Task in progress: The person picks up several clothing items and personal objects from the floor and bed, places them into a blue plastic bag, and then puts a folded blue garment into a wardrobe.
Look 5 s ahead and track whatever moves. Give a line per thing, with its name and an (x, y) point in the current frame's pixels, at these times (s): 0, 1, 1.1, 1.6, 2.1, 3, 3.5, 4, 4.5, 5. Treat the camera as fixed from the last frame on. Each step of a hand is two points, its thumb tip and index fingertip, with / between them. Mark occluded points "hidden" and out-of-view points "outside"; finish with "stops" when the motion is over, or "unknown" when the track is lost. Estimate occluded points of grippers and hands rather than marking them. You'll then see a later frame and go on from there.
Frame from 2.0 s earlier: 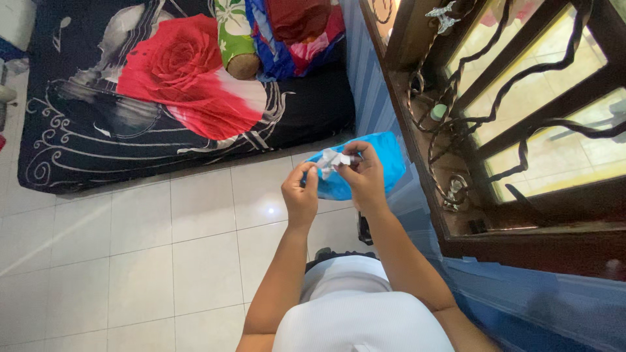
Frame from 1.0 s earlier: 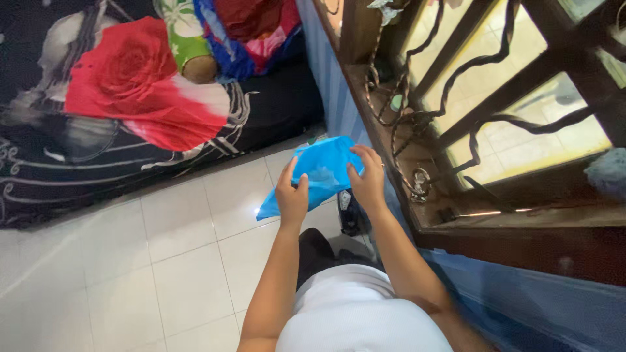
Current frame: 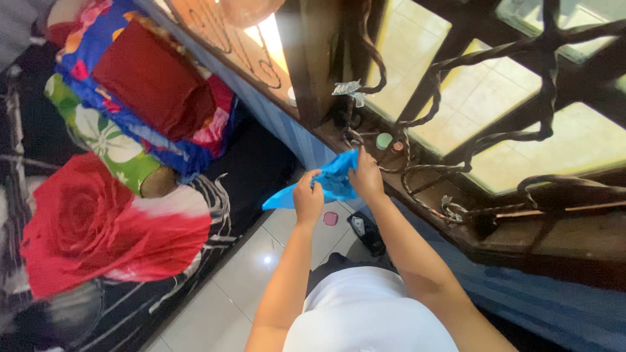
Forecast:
blue plastic bag: (331, 180) (363, 197) (362, 198) (362, 202) (343, 205) (357, 287) (373, 324) (349, 314) (371, 324) (369, 304)
small white jar with green lid: (383, 141) hidden hidden (362, 158) (326, 185) (327, 251) (341, 289) (325, 286) (322, 285) (321, 273)
left hand: (316, 182)/(317, 169) (366, 156)/(378, 145) (365, 156)/(374, 146) (360, 170)/(371, 158) (337, 191)/(329, 174) (339, 256)/(314, 240) (348, 291)/(325, 264) (329, 290)/(307, 261) (327, 293)/(300, 260) (323, 273)/(308, 247)
right hand: (352, 171)/(363, 147) (377, 184)/(381, 184) (378, 183)/(382, 183) (376, 178)/(379, 173) (354, 173)/(353, 167) (329, 241)/(320, 230) (353, 297)/(337, 287) (337, 299)/(318, 285) (349, 288)/(326, 266) (341, 282)/(322, 269)

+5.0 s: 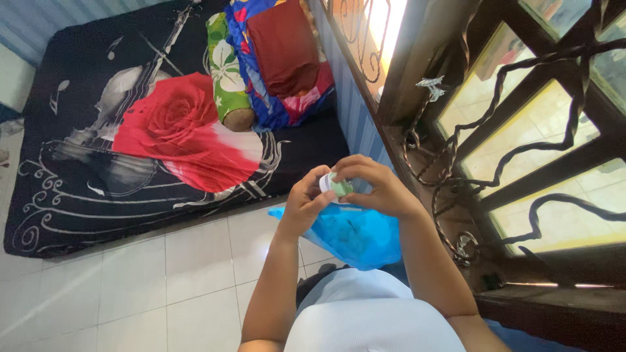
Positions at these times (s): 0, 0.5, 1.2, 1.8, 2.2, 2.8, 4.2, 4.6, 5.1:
blue plastic bag: (354, 235) (353, 231) (347, 234) (349, 239) (349, 239) (343, 232) (346, 229) (345, 232) (345, 223)
left hand: (334, 194)/(333, 173) (328, 190)/(332, 175) (317, 194)/(324, 177) (326, 200)/(331, 180) (334, 201)/(334, 182) (339, 200)/(333, 176) (345, 204)/(334, 176) (340, 196)/(334, 176) (347, 194)/(338, 169)
right hand: (344, 203)/(337, 179) (340, 202)/(333, 175) (337, 205)/(328, 178) (333, 207)/(328, 171) (342, 188)/(346, 180) (341, 177)/(335, 181) (348, 176)/(340, 175) (344, 176)/(339, 180) (347, 184)/(345, 169)

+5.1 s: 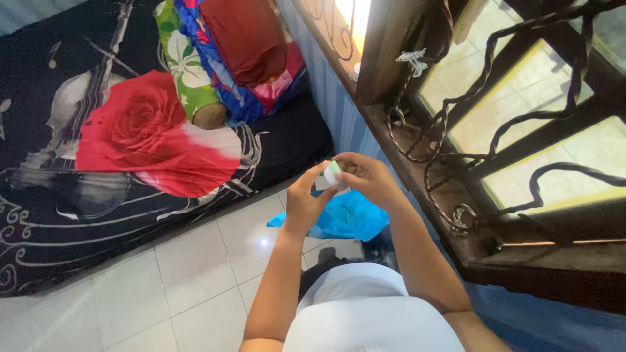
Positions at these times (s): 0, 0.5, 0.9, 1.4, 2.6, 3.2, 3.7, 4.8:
blue plastic bag: (344, 217) (345, 201) (357, 162) (359, 149) (310, 198) (272, 212) (254, 226) (278, 209)
small white jar with green lid: (333, 172) (346, 147) (367, 123) (374, 115) (378, 104) stops
left hand: (342, 188)/(329, 163) (342, 153)/(339, 148) (366, 127)/(360, 128) (368, 115)/(359, 124) (285, 211)/(284, 191) (274, 230)/(256, 224) (261, 240)/(243, 237) (300, 213)/(289, 201)
right hand: (340, 176)/(335, 161) (347, 159)/(359, 136) (370, 152)/(378, 140) (374, 150)/(380, 139) (331, 204)/(333, 183) (329, 205)/(328, 196) (291, 217)/(285, 214) (327, 183)/(332, 180)

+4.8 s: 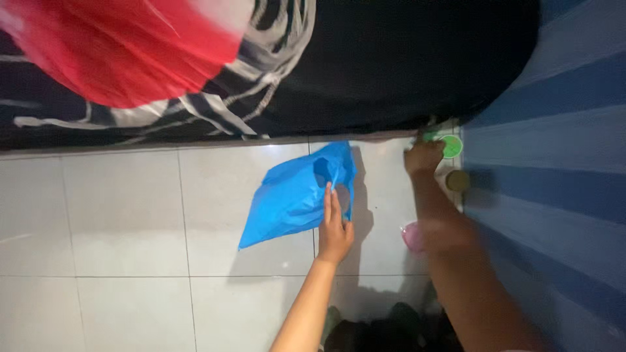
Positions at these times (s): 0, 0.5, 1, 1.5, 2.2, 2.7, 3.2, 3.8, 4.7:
blue plastic bag: (296, 196) (347, 226) hidden hidden hidden hidden hidden hidden hidden
small green and white box: (429, 137) (384, 192) hidden hidden hidden hidden hidden hidden hidden
left hand: (341, 222)/(328, 189) (329, 247)/(331, 230) unknown
right hand: (405, 150)/(417, 146) (394, 209)/(393, 204) unknown

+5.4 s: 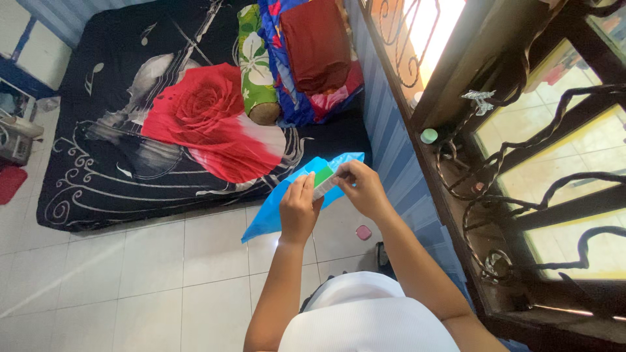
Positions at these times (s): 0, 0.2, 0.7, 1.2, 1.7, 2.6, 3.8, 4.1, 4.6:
blue plastic bag: (282, 200) (282, 202) (281, 195) (282, 198) (299, 194) (334, 211) (296, 223) (306, 219) (320, 215)
small green and white box: (325, 181) (323, 182) (323, 180) (325, 179) (342, 186) (379, 198) (340, 201) (346, 199) (362, 193)
left hand: (322, 196)/(312, 173) (322, 197)/(312, 173) (320, 193)/(311, 171) (323, 192)/(314, 170) (338, 199)/(332, 176) (372, 212)/(369, 189) (336, 214)/(330, 194) (343, 213)/(337, 192) (356, 207)/(349, 186)
right hand: (335, 180)/(338, 175) (334, 181)/(338, 176) (334, 179)/(337, 173) (334, 179)/(337, 174) (352, 187)/(354, 183) (388, 202)/(388, 186) (350, 205)/(351, 199) (355, 199)/(359, 199) (374, 195)/(376, 188)

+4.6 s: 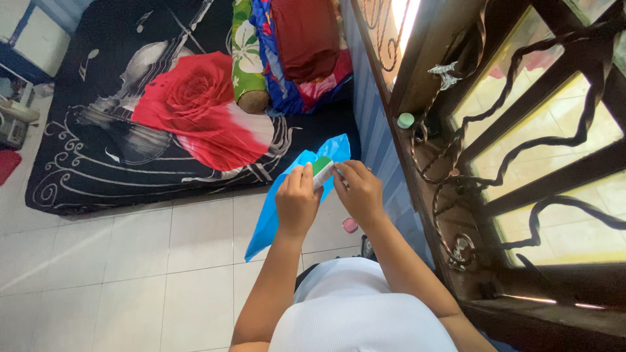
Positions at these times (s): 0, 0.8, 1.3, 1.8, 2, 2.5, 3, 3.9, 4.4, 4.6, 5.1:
blue plastic bag: (279, 194) (293, 190) (274, 186) (336, 192) (340, 200) (338, 186) (344, 196) (286, 181) (354, 203) (345, 192) (332, 193)
small green and white box: (322, 171) (332, 172) (319, 169) (321, 170) (326, 166) (327, 165) (333, 176) (338, 168) (329, 174) stops
left hand: (317, 187)/(308, 164) (330, 187)/(322, 162) (320, 184)/(311, 159) (328, 180)/(317, 159) (335, 176)/(327, 164) (330, 179)/(325, 155) (327, 187)/(332, 160) (323, 179)/(332, 154) (323, 185)/(330, 162) (325, 183)/(329, 160) (320, 179)/(324, 157)
right hand: (334, 173)/(336, 165) (347, 168)/(352, 166) (335, 169)/(336, 161) (353, 158)/(354, 157) (343, 167)/(348, 164) (343, 169)/(346, 160) (347, 182)/(338, 165) (344, 169)/(337, 158) (349, 164)/(343, 156) (350, 175)/(344, 169) (345, 178)/(341, 168)

